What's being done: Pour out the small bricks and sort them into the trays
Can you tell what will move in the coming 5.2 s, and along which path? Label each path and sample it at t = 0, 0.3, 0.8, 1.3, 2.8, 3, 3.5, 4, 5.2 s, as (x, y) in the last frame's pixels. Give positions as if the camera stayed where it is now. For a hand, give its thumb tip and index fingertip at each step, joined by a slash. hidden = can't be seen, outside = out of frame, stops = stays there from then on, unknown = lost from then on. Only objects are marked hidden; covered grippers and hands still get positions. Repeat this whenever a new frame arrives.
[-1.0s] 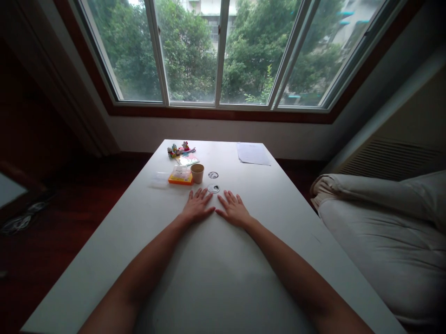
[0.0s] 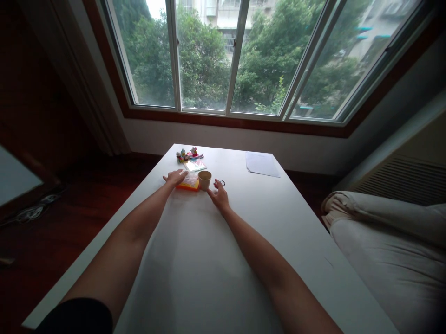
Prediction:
brown paper cup: (205, 180) (205, 179) (210, 199) (213, 219) stops
orange hinged plastic box: (188, 185) (190, 184) (196, 194) (220, 204) (218, 200) (218, 200) (218, 200) (218, 200) (211, 196)
small clear hinged box with label: (191, 178) (192, 178) (199, 187) (222, 199) (227, 195) (239, 195) (239, 200) stops
clear plastic box: hidden hidden hidden hidden (227, 191) (240, 191) (241, 196) (246, 198) (248, 196)
clear plastic box: (167, 183) (168, 182) (169, 192) (191, 202) (191, 194) stops
left hand: (187, 171)/(183, 172) (188, 170)/(184, 174) (194, 179)/(190, 184) (212, 190)/(210, 193) (212, 207)/(214, 195) (212, 209)/(214, 196) (212, 207)/(213, 195) (212, 207)/(213, 195) (198, 188)/(198, 182)
right hand: (208, 190)/(215, 179) (201, 184)/(209, 173) (206, 206)/(210, 194) (229, 217)/(228, 210) (227, 201)/(233, 186) (236, 202)/(242, 186) (238, 204)/(243, 189) (245, 206)/(244, 189) (253, 201)/(250, 191)

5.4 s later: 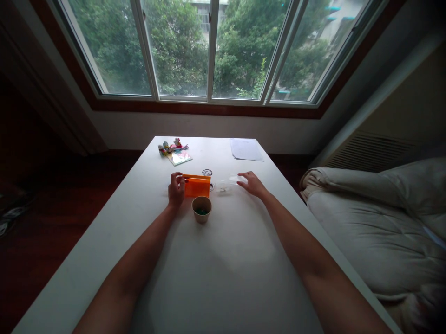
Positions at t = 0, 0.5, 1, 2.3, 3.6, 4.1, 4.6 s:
small clear hinged box with label: (222, 188) (222, 188) (222, 188) (210, 185) (205, 184) (204, 181) (204, 181)
clear plastic box: (237, 180) (240, 184) hidden (248, 187) stops
left hand: (183, 179)/(183, 174) (193, 188)/(195, 180) (202, 194)/(200, 186) (200, 191)/(200, 183) (203, 192)/(203, 180) (200, 190)/(201, 176) (200, 190)/(196, 172)
right hand: (239, 182)/(239, 175) (243, 186)/(241, 179) (238, 185)/(235, 178) (212, 189)/(211, 182) (217, 179)/(214, 176) (218, 179)/(215, 178) (212, 185)/(209, 180)

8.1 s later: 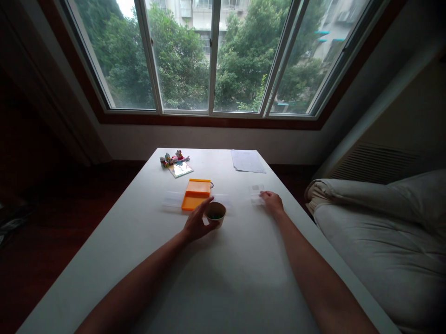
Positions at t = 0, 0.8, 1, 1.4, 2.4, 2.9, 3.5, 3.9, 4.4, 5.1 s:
brown paper cup: (215, 215) (215, 213) (212, 211) (210, 217) (210, 227) (207, 225) (212, 224) (218, 222) (240, 200) (236, 198)
bunch of small colorful bricks: (215, 216) (215, 215) hidden hidden (204, 232) (201, 233) (206, 233) (209, 231) stops
left hand: (216, 223)/(212, 198) (215, 221)/(212, 198) (212, 216)/(209, 195) (203, 220)/(204, 206) (209, 242)/(206, 219) (208, 241)/(206, 217) (209, 240)/(210, 220) (210, 242)/(211, 220) (213, 248)/(215, 222) (190, 212)/(188, 198)
right hand: (264, 189)/(266, 194) (252, 195)/(249, 195) (222, 213)/(218, 203) (213, 230)/(211, 208) (220, 230)/(209, 215) (219, 227)/(206, 216) (225, 224)/(213, 215) (231, 223)/(217, 213) (239, 210)/(245, 194) (238, 207)/(246, 194)

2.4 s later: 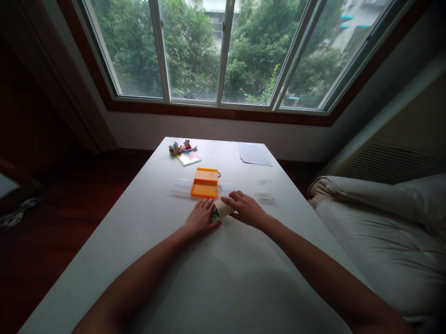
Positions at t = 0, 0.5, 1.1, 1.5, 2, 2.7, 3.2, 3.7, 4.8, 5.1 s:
brown paper cup: (222, 210) (220, 207) (226, 206) (231, 205) (253, 187) (247, 186) (248, 176) stops
orange hinged plastic box: (205, 183) (205, 183) (205, 183) (205, 183) (205, 183) (205, 183) (205, 183) (207, 182) (211, 176) (212, 175)
clear plastic box: (181, 187) (181, 187) (181, 187) (181, 187) (181, 187) (181, 187) (181, 187) (183, 186) (187, 180) (187, 180)
left hand: (220, 223)/(218, 203) (220, 222)/(218, 201) (221, 221)/(222, 203) (222, 223)/(223, 204) (224, 229)/(227, 206) (203, 196)/(200, 183) (202, 195)/(201, 182) (206, 195)/(204, 187) (209, 188)/(207, 183) (208, 187)/(208, 182)
right hand: (231, 212)/(222, 199) (231, 210)/(220, 199) (237, 208)/(226, 199) (243, 207)/(230, 197) (250, 196)/(257, 181) (248, 194)/(256, 183) (251, 196)/(253, 192) (247, 201)/(246, 194) (244, 192)/(242, 187) (240, 191)/(237, 186)

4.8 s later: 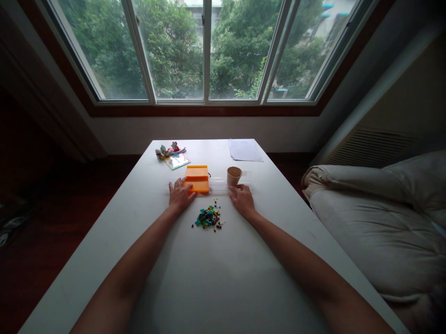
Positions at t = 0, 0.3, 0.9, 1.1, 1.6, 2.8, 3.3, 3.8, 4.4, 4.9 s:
small clear hinged box with label: (248, 182) (248, 182) (248, 182) (248, 182) (248, 182) (248, 182) (248, 182) (254, 182) (213, 179) (212, 183)
clear plastic box: (220, 186) (218, 185) (216, 185) (216, 185) (215, 186) (201, 189) (196, 186) (194, 185) stops
left hand: (195, 193)/(193, 187) (194, 192)/(193, 186) (194, 194)/(195, 187) (193, 194)/(195, 188) (195, 194)/(197, 186) (202, 199)/(200, 183) (195, 192)/(189, 177) (193, 191)/(182, 174) (189, 188)/(174, 174) (192, 190)/(179, 174)
right hand: (232, 193)/(230, 188) (227, 193)/(224, 188) (218, 192)/(217, 182) (216, 191)/(213, 178) (214, 192)/(213, 181) (218, 183)/(217, 179) (254, 176)/(258, 168) (265, 174)/(265, 174) (221, 169)/(219, 169) (216, 173)/(214, 173)

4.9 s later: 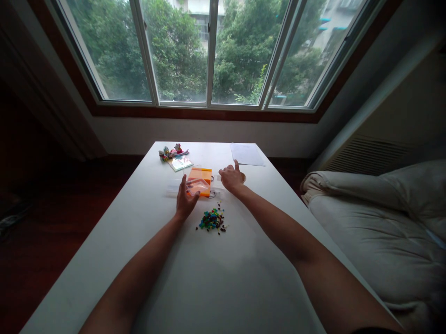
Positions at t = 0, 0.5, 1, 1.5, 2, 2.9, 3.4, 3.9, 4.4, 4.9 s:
clear plastic box: (198, 187) (211, 189) (268, 181) (259, 190) (256, 189) (252, 189) (251, 187) (251, 187) hidden hidden
left hand: (199, 192)/(186, 176) (211, 203)/(205, 182) (208, 194)/(212, 188) (219, 191)/(222, 190) (218, 192)/(220, 190) (216, 194)/(219, 193) (205, 192)/(208, 188) (212, 196)/(214, 191) (214, 198)/(219, 192) (215, 198)/(220, 194)
right hand: (222, 176)/(220, 176) (220, 178)/(220, 169) (280, 175)/(279, 173) (264, 179)/(266, 175) (264, 184)/(265, 181) (260, 182)/(264, 179) (261, 181)/(259, 179) (251, 187)/(250, 189) stops

